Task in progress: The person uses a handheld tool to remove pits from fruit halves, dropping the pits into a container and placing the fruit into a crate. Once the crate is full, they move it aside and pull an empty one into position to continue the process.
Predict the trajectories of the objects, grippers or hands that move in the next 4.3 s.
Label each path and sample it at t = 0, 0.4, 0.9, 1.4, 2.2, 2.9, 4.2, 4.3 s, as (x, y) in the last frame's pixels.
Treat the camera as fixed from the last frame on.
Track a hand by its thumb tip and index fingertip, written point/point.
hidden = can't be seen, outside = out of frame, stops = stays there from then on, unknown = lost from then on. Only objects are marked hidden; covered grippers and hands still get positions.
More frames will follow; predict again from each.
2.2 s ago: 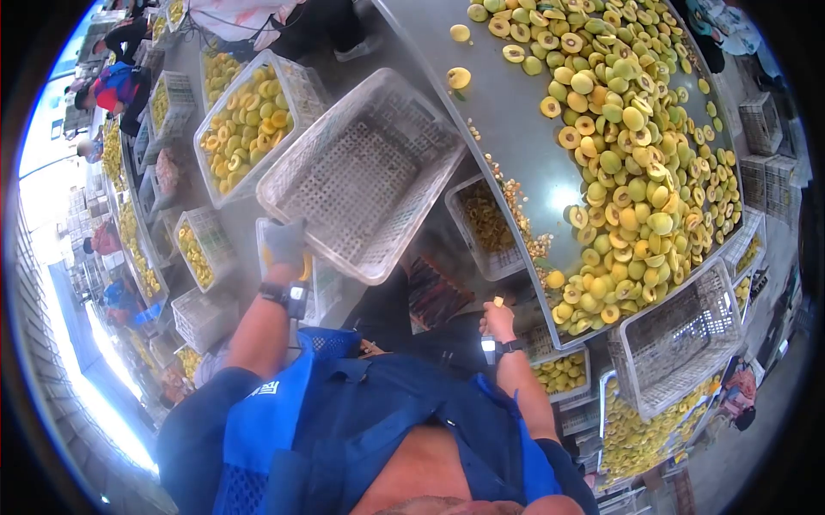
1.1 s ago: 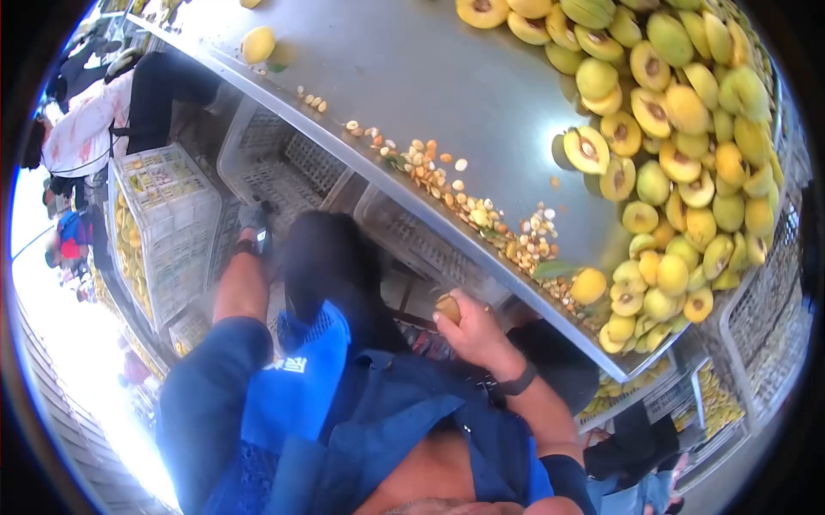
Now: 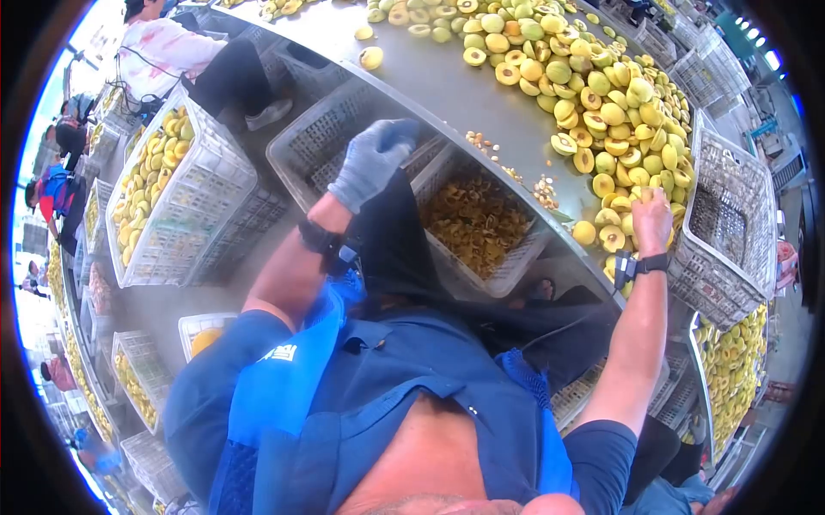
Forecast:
wooden-handled pitting tool: (646, 196) (527, 202) (535, 195) (522, 195) (513, 213) (505, 220) (557, 202) (567, 202)
yellow peach half: (641, 193) (498, 202) (513, 176) (511, 172) (512, 180) (508, 187) hidden hidden
left hand: (404, 145)/(411, 126) (484, 192)/(497, 167) (505, 180)/(507, 167) (502, 165)/(505, 159) (509, 166)/(513, 168) (504, 162)/(512, 176) (567, 145)/(561, 131) (569, 153)/(565, 138)
right hand: (637, 199)/(646, 190) (505, 210)/(503, 206) (526, 205)/(526, 201) (515, 204)/(516, 197) (518, 198)/(500, 218) (510, 205)/(492, 225) (554, 210)/(557, 206) (563, 207)/(566, 206)

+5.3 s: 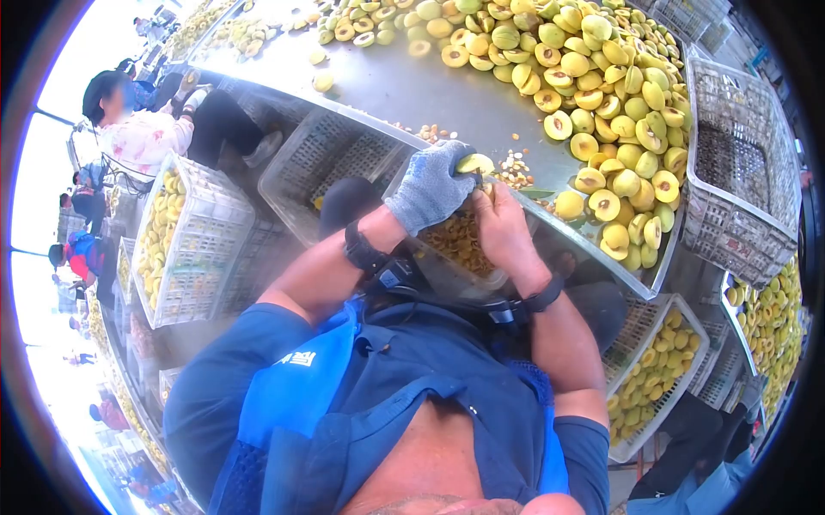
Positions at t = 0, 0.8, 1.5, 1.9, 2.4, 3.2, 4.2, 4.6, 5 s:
wooden-handled pitting tool: (487, 189) (473, 224) (456, 220) (482, 194) (506, 185) (515, 169) (502, 179) (490, 195) (489, 198)
yellow peach half: (474, 165) (476, 185) (380, 153) hidden hidden hidden hidden hidden hidden
yellow peach half: hidden hidden hidden hidden (610, 19) (491, 147) (474, 150) (465, 152) (470, 164)
left hand: (479, 173)/(473, 152) (479, 159)/(491, 167) (369, 125)/(384, 123) (491, 37)/(489, 9) (579, 53)/(600, 43) (492, 137)/(515, 132) (494, 163)/(501, 140) (496, 165)/(506, 138) (495, 180)/(503, 151)
right hand: (480, 190)/(484, 195) (471, 200)/(460, 222) (454, 227)/(460, 247) (480, 205)/(489, 209) (502, 195)/(514, 195) (508, 173)/(502, 192) (492, 176)/(493, 192) (495, 177)/(483, 200) (487, 184)/(482, 205)

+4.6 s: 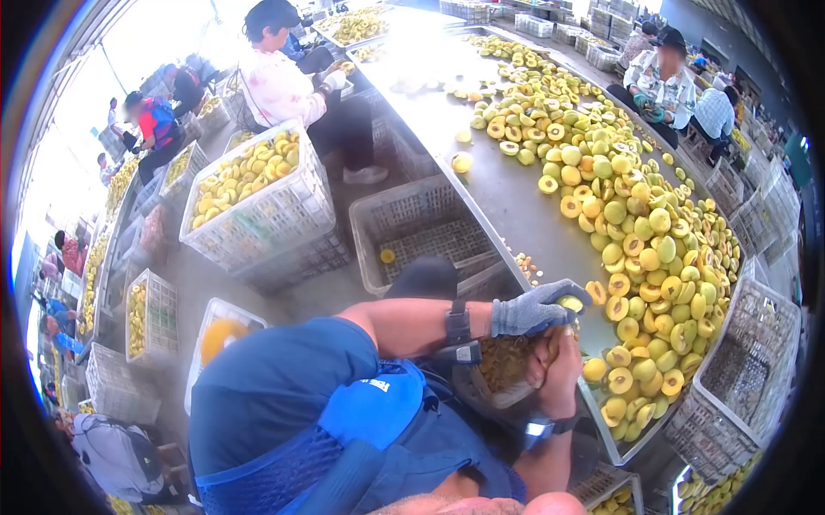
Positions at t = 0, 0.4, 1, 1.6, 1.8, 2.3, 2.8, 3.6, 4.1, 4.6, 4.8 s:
wooden-handled pitting tool: (556, 337) (551, 339) (537, 347) (530, 361) (532, 359) (516, 345) (516, 345) (542, 343) (585, 338) (566, 335) (565, 334)
yellow peach half: (570, 305) (562, 312) (556, 318) (553, 338) (552, 336) (529, 337) (525, 284) (469, 240) hidden hidden hidden
yellow peach half: (596, 292) (596, 292) (596, 292) (596, 292) (596, 292) (596, 292) (596, 292) (600, 296) (590, 314) (575, 316) (573, 320)
left hand: (573, 319)/(587, 302) (563, 328)/(577, 308) (566, 290)/(568, 307) (566, 321)/(563, 327) (566, 322)/(563, 330) (552, 322)/(550, 333) (527, 254)/(538, 271) (596, 291)/(600, 272) (580, 319)/(588, 303) (569, 322)/(572, 302) (568, 307)/(572, 304)
right hand: (566, 326)/(548, 339) (555, 328)/(543, 341) (548, 329)/(532, 343) (541, 338)/(524, 354) (541, 338)/(524, 353) (511, 341)/(501, 356) (509, 348)/(513, 352) (538, 349)/(546, 352) (578, 336)/(582, 342) (561, 332)/(557, 337) (554, 332)/(548, 334)

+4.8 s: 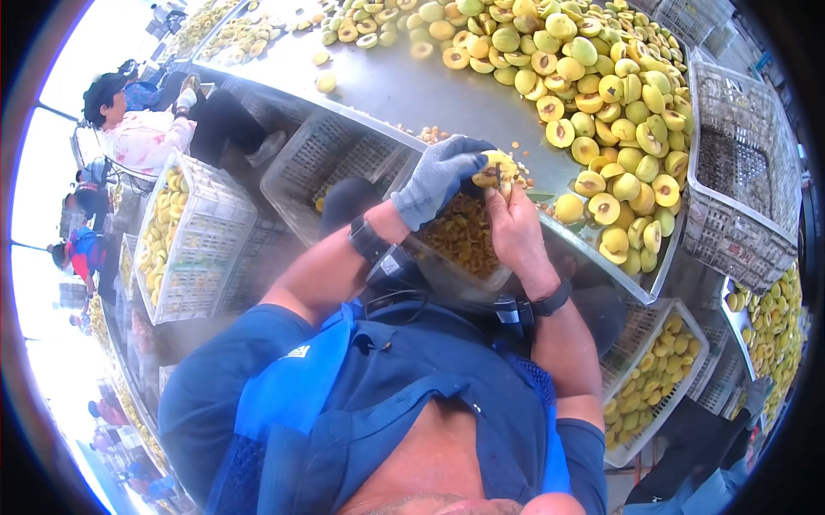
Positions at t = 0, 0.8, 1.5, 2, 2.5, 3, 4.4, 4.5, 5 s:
wooden-handled pitting tool: (504, 188) (485, 202) (465, 214) (512, 187) (568, 168) (511, 185) (485, 219) (474, 218) (471, 210)
yellow peach half: (495, 169) (480, 179) (450, 160) (336, 136) (359, 173) stops
yellow peach half: (492, 159) (492, 159) (492, 159) (492, 159) (500, 147) (492, 163) (484, 167) (467, 154) (324, 162)
left hand: (487, 157)/(492, 152) (482, 153)/(495, 160) (461, 140)/(469, 143) (328, 112)/(328, 111) (505, 156)/(503, 138) (504, 164)/(514, 147) (483, 135)/(497, 144) (465, 117)/(484, 132) (316, 126)/(318, 127)
right hand: (487, 192)/(486, 196) (479, 200)/(474, 219) (460, 217)/(464, 238) (504, 190)/(504, 206) (561, 164)/(553, 181) (499, 182)/(499, 196) (480, 201)/(471, 226) (470, 209)/(465, 233) (463, 217)/(476, 229)

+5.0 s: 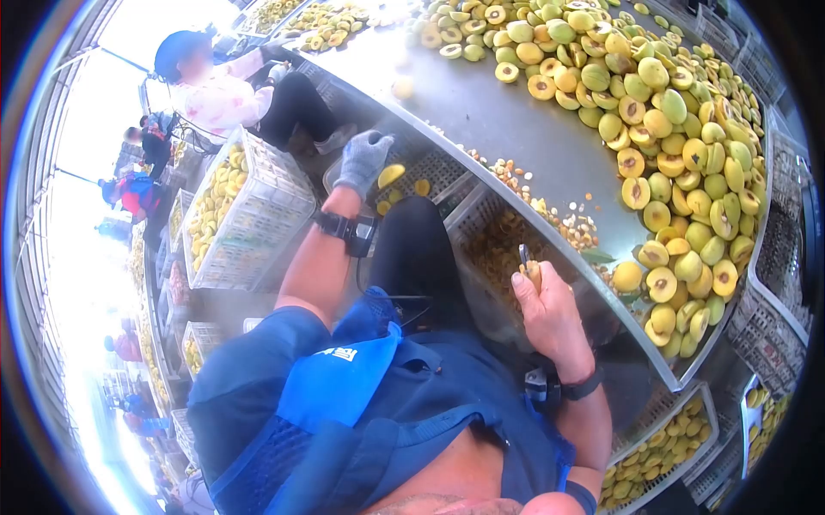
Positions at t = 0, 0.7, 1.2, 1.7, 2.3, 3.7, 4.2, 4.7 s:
wooden-handled pitting tool: (530, 268) (537, 250) (563, 236) (572, 252) (545, 255) (524, 278) (570, 259) (607, 248)
yellow peach half: (507, 72) (509, 71) (547, 165) (568, 230) (549, 242) hidden hidden hidden
yellow peach half: hidden hidden hidden hidden hidden hidden (663, 75) (610, 179)
left hand: (388, 137)/(389, 137) (513, 73)/(502, 70) (546, 170)/(555, 152) (555, 215)/(567, 203) (558, 223)/(567, 215) (441, 129)/(437, 123) (662, 82)/(658, 51) (612, 188)/(634, 184)
right hand: (520, 275)/(530, 288) (528, 255)/(539, 261) (550, 240)/(557, 249) (561, 248)/(553, 253) (538, 257)/(540, 260) (518, 288)/(525, 293) (561, 270)/(574, 270) (597, 250)/(591, 256)

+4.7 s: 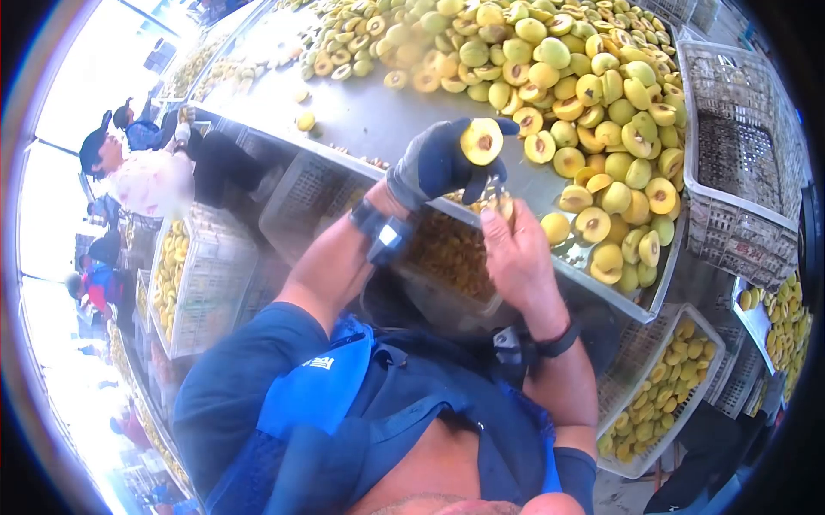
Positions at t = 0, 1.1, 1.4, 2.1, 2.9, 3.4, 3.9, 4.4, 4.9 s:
wooden-handled pitting tool: (503, 206) (473, 222) (465, 223) (457, 227) (450, 248) (431, 265) (451, 242) (508, 221) (487, 219)
yellow peach half: (481, 140) (444, 199) (444, 202) (445, 209) (451, 211) (374, 199) hidden hidden hidden
yellow peach half: (539, 147) (539, 147) (539, 147) (539, 147) (539, 147) (539, 147) (539, 147) (523, 160) (478, 197)
left hand: (482, 148)/(511, 137) (455, 195)/(475, 181) (455, 199)/(469, 179) (451, 194)/(466, 184) (445, 178)/(465, 191) (361, 172)/(373, 170) (497, 142)/(495, 116) (523, 169)/(519, 150) (474, 208)/(467, 186)
right hand: (489, 210)/(491, 219) (463, 224)/(463, 247) (457, 222)/(458, 244) (459, 218)/(452, 243) (443, 232)/(439, 255) (424, 271)/(439, 274) (441, 253)/(458, 251) (493, 227)/(506, 231) (475, 222)/(488, 226)

